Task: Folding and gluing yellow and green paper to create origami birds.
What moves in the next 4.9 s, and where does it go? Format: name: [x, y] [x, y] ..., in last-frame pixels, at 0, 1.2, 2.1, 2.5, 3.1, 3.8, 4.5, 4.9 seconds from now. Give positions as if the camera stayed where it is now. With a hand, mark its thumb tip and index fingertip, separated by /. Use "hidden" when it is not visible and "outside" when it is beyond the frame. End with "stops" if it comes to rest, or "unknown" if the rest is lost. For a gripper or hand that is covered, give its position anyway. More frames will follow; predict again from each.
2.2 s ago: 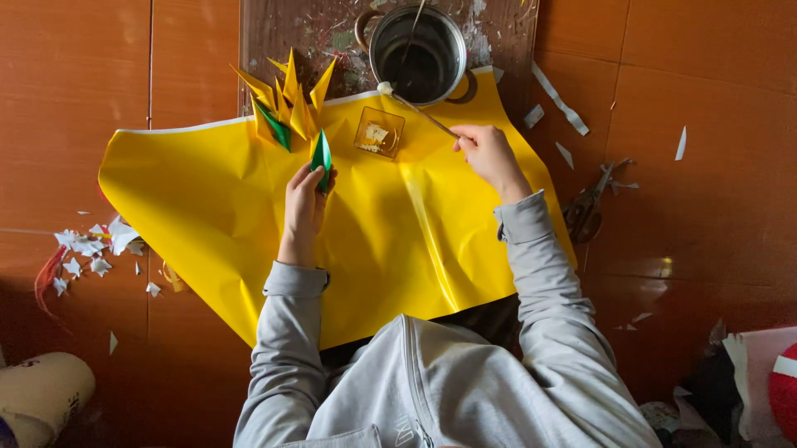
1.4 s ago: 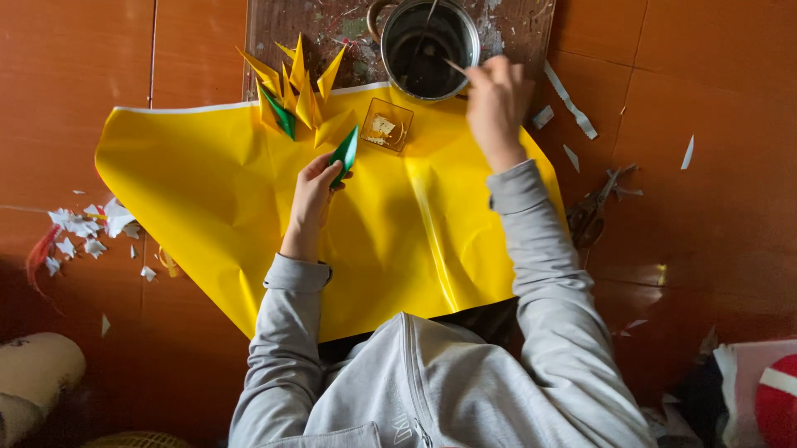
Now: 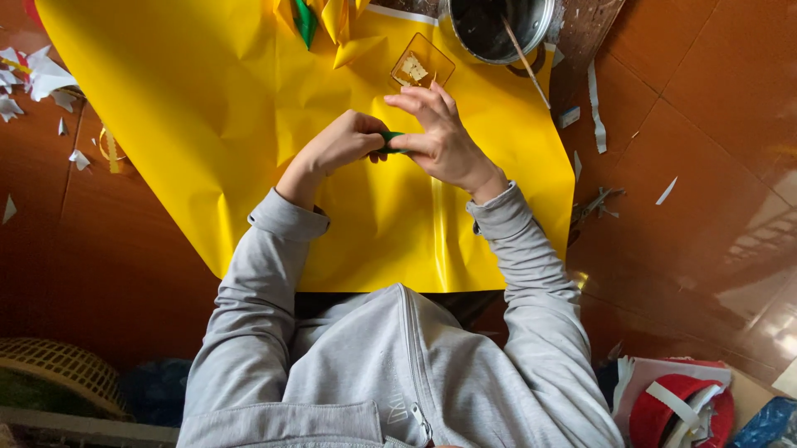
green folded paper piece: [391, 142] [371, 98] [395, 111] [372, 95] [365, 86] [385, 112] [390, 116] [391, 118]
left hand: [383, 140]/[386, 149] [354, 109]/[364, 113] [376, 115]/[389, 110] [368, 103]/[381, 95] [362, 101]/[376, 96] [383, 129]/[384, 106] [388, 118]/[379, 118] [389, 122]/[382, 122]
right hand: [405, 152]/[395, 148] [408, 70]/[407, 71] [399, 118]/[399, 117] [398, 125]/[395, 109] [423, 99]/[419, 101] [400, 115]/[410, 114] [402, 114]/[426, 84] [403, 115]/[422, 76]

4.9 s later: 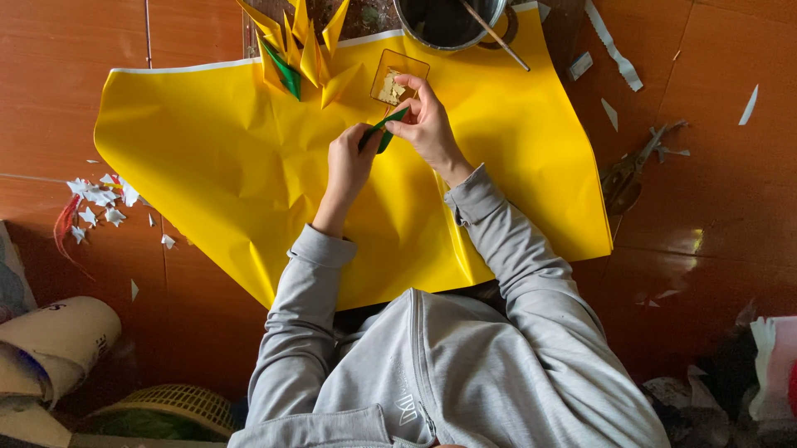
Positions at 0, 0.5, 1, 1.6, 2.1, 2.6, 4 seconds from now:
green folded paper piece: [382, 128] [381, 130] [383, 130] [375, 129] [366, 132] [370, 120] [370, 120]
green folded paper piece: [285, 71] [285, 71] [285, 71] [285, 71] [285, 71] [277, 64] [367, 172]
left hand: [379, 133]/[375, 135] [379, 134]/[378, 137] [371, 142]/[375, 134] [354, 116]/[342, 104] [286, 69]/[272, 65] [282, 76]/[270, 76] [370, 167]/[379, 170]
right hand: [387, 123]/[396, 79] [388, 124]/[396, 79] [396, 117]/[405, 77] [399, 106]/[403, 79] [395, 129]/[389, 104] [408, 62]/[415, 25] [385, 178]/[374, 174]

